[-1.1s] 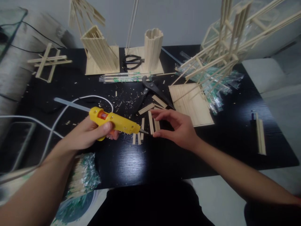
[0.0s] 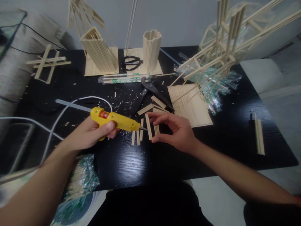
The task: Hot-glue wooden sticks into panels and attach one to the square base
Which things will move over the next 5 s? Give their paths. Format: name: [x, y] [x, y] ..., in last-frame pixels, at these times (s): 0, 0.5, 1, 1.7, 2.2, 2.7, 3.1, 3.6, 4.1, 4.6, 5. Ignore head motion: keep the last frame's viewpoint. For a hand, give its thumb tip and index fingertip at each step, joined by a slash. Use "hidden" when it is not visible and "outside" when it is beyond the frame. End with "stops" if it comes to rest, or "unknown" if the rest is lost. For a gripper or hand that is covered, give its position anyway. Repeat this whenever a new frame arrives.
yellow hot glue gun: [114, 120] [114, 116] [113, 113] [122, 109] [120, 108] stops
narrow panel of short wooden sticks: [149, 126] [149, 128] [149, 129] [145, 133] [147, 130] stops
left hand: [114, 123]/[111, 137] [116, 118]/[111, 134] [116, 114]/[111, 130] [119, 118]/[121, 110] [130, 128]/[135, 120] [142, 139]/[143, 128] [142, 140]/[142, 127] [144, 139]/[144, 127] stops
right hand: [151, 143]/[156, 127] [150, 144]/[155, 129] [151, 146]/[155, 130] [146, 147]/[147, 132] [146, 141]/[146, 127] stops

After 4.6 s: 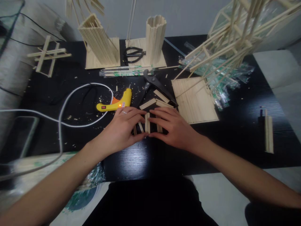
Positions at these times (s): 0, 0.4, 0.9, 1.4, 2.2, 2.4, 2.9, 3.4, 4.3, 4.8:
narrow panel of short wooden sticks: [148, 123] [148, 123] [147, 124] [145, 123] [149, 123] [149, 124] [148, 123] [149, 125] [144, 117] [143, 117]
left hand: [146, 134]/[144, 125] [147, 133]/[145, 124] [146, 132]/[143, 123] [145, 121]/[143, 126] [147, 125]/[146, 126] [148, 125]/[146, 127] [146, 123]/[146, 123] [141, 118]/[140, 120] [132, 109]/[130, 116] [131, 109]/[128, 116]
right hand: [150, 134]/[147, 120] [150, 134]/[147, 122] [149, 135]/[147, 120] [150, 137]/[148, 118] [151, 127]/[150, 126] [150, 126]/[150, 126] [151, 127]/[149, 124] [152, 125]/[149, 124] [154, 125]/[155, 128] [155, 125]/[156, 128]

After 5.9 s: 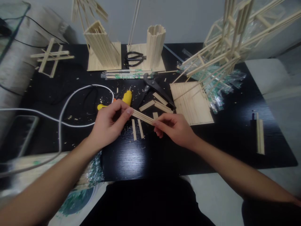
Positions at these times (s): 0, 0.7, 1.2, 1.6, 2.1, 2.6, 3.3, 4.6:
narrow panel of short wooden sticks: [143, 117] [141, 113] [144, 118] [144, 118] [143, 122] stops
left hand: [132, 110]/[129, 116] [129, 107]/[126, 113] [133, 112]/[132, 117] [134, 113]/[131, 118] [144, 130]/[144, 117] [143, 128]/[142, 121] stops
right hand: [152, 124]/[155, 129] [158, 114]/[157, 110] [150, 123]/[151, 128] [151, 124]/[152, 129] [151, 128]/[152, 131] [150, 130]/[151, 133] [150, 130]/[151, 134] [150, 127]/[149, 131]

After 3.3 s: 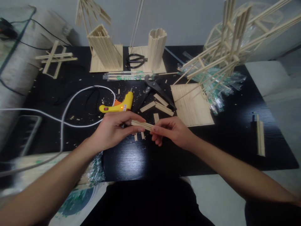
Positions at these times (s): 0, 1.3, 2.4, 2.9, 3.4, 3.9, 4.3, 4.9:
narrow panel of short wooden sticks: [143, 125] [145, 125] [148, 124] [148, 122] [147, 121] [148, 123] stops
left hand: [144, 129]/[143, 122] [145, 129]/[144, 122] [144, 125]/[141, 126] [143, 123]/[140, 125] [142, 122]/[139, 124] [144, 127]/[138, 129] stops
right hand: [151, 130]/[152, 135] [151, 128]/[150, 132] [151, 128]/[152, 130] [151, 129]/[152, 128] stops

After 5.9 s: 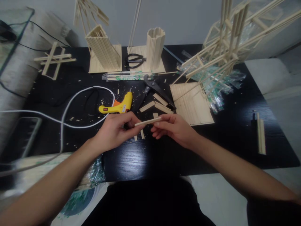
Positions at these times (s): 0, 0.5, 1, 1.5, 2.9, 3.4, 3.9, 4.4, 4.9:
narrow panel of short wooden sticks: [148, 122] [148, 121] [150, 119] [151, 118] [154, 114] stops
left hand: [141, 126]/[138, 127] [143, 127]/[139, 127] [142, 124]/[141, 124] [139, 124]/[140, 123] [135, 116]/[134, 115] [126, 110]/[125, 123] [135, 115]/[135, 114] [134, 115]/[126, 115] [133, 116]/[129, 114]
right hand: [153, 124]/[153, 126] [154, 124]/[153, 122] [155, 120]/[156, 120] [155, 119]/[157, 121] [159, 116]/[161, 117] stops

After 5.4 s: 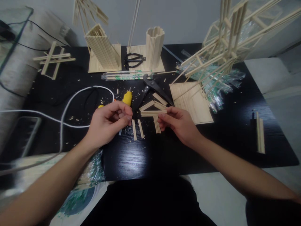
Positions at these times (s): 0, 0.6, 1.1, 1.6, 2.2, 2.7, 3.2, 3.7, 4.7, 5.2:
yellow hot glue gun: [126, 99] [126, 99] [126, 99] [126, 99] [126, 99] [126, 99] [126, 99] [126, 99] [126, 99] [121, 106]
narrow panel of short wooden sticks: [153, 113] [153, 113] [154, 113] [154, 113] [154, 112] [154, 112] [154, 112] [155, 112] [154, 113] [149, 119]
left hand: [132, 117]/[130, 115] [132, 115]/[130, 112] [128, 111]/[131, 112] [134, 114]/[132, 110] [133, 111]/[136, 108] [142, 123]/[143, 123] [139, 118]/[137, 119] [123, 102]/[122, 120] [128, 117]/[135, 114] [116, 112]/[120, 101]
right hand: [158, 115]/[161, 117] [158, 115]/[161, 117] [159, 114]/[161, 117] [159, 114]/[162, 117] [159, 114]/[162, 117] [160, 114]/[162, 117] [159, 114]/[162, 117] [159, 113]/[162, 117] [157, 118]/[156, 115] [150, 130]/[146, 121]

